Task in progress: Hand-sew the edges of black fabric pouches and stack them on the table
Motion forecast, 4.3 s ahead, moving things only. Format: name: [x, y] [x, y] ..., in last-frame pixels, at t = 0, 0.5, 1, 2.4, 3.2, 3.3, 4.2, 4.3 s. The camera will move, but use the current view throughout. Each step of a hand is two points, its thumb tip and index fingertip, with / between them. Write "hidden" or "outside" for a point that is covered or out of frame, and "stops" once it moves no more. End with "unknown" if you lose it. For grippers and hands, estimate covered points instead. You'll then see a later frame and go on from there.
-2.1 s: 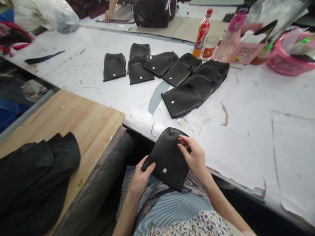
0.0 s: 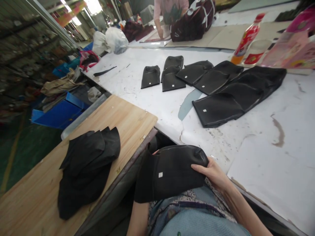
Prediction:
black fabric pouch: [173, 172] [168, 174] [168, 196] [171, 173] [182, 177] [184, 181] [182, 185] [182, 185]
right hand: [191, 166]/[188, 160] [189, 164]/[186, 157] [181, 161]/[180, 159] [186, 154]/[189, 159] [180, 162]/[185, 165] [181, 164]/[186, 166] [182, 176]/[186, 175] [182, 176]/[186, 175]

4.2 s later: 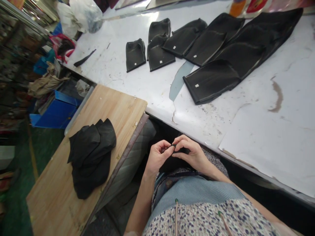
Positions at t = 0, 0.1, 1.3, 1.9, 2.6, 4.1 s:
black fabric pouch: [173, 161] [173, 161] [182, 161] [180, 161] [178, 160] [168, 152]
left hand: [175, 147]/[172, 150] [175, 147]/[172, 150] [180, 150]/[177, 154] [178, 148]/[176, 153] [181, 152]/[177, 153] [154, 147]/[153, 152]
right hand: [172, 154]/[176, 153] [172, 154]/[176, 153] [181, 151]/[182, 146] [181, 156]/[183, 153] [180, 149]/[185, 150] [177, 145]/[183, 148]

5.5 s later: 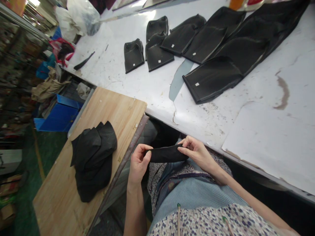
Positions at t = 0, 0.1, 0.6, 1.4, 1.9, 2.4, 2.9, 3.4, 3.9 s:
black fabric pouch: [166, 154] [165, 155] [170, 159] [170, 163] [176, 163] [179, 163] [180, 163] [178, 162] [176, 164]
left hand: [150, 151]/[151, 150] [154, 152]/[155, 149] [166, 150]/[167, 156] [171, 150]/[170, 155] [176, 153]/[173, 158] [176, 153]/[175, 156] [177, 154]/[176, 157] [176, 154]/[175, 157] [179, 155]/[177, 156]
right hand: [178, 148]/[185, 149] [175, 149]/[182, 150] [169, 153]/[176, 151] [170, 156]/[175, 157] [175, 153]/[177, 149] [177, 153]/[178, 149] [178, 154]/[179, 149] [182, 164]/[179, 152] [181, 151]/[183, 153]

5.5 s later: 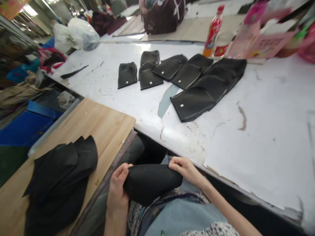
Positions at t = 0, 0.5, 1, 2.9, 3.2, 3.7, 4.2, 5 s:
black fabric pouch: [152, 182] [193, 104] [173, 112] [170, 114] stops
black fabric pouch: [215, 84] [215, 84] [205, 105] [197, 108] stops
black fabric pouch: [187, 75] [187, 75] [187, 75] [191, 75] [197, 83] [216, 128] [212, 137] [212, 137]
black fabric pouch: [169, 67] [169, 67] [169, 67] [169, 67] [175, 73] [201, 91] [197, 89] hidden
black fabric pouch: [150, 77] [150, 77] [150, 77] [150, 77] [154, 79] [176, 81] [178, 81] [178, 81]
right hand: [168, 163]/[172, 170] [205, 99]/[207, 95] [196, 114]/[200, 114] [198, 61]/[198, 62] [209, 73]/[211, 73] [226, 132]/[228, 129] [195, 110]/[193, 105] unknown

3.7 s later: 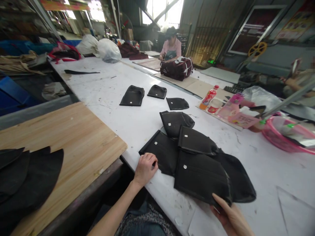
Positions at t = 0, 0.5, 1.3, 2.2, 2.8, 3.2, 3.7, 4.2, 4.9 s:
black fabric pouch: [202, 178] [195, 185] stops
black fabric pouch: [197, 141] [195, 141] hidden [188, 152] [222, 134] [197, 147] [195, 148] [264, 151] [208, 169]
left hand: [156, 162]/[157, 162] [154, 162]/[158, 163] [154, 162]/[158, 163] [161, 170]/[157, 158] [154, 160]/[155, 155] [155, 163]/[151, 158] [184, 191]/[186, 174] [179, 185]/[180, 177] [148, 121]/[144, 117]
right hand: [214, 193]/[215, 188] [191, 161]/[189, 153] unknown

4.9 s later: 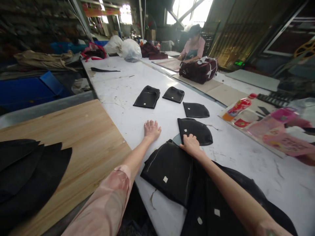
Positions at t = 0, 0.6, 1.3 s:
black fabric pouch: [195, 131] [194, 125] [203, 177]
right hand: [181, 143]/[185, 138] [203, 137]/[201, 135] [186, 115]/[189, 113]

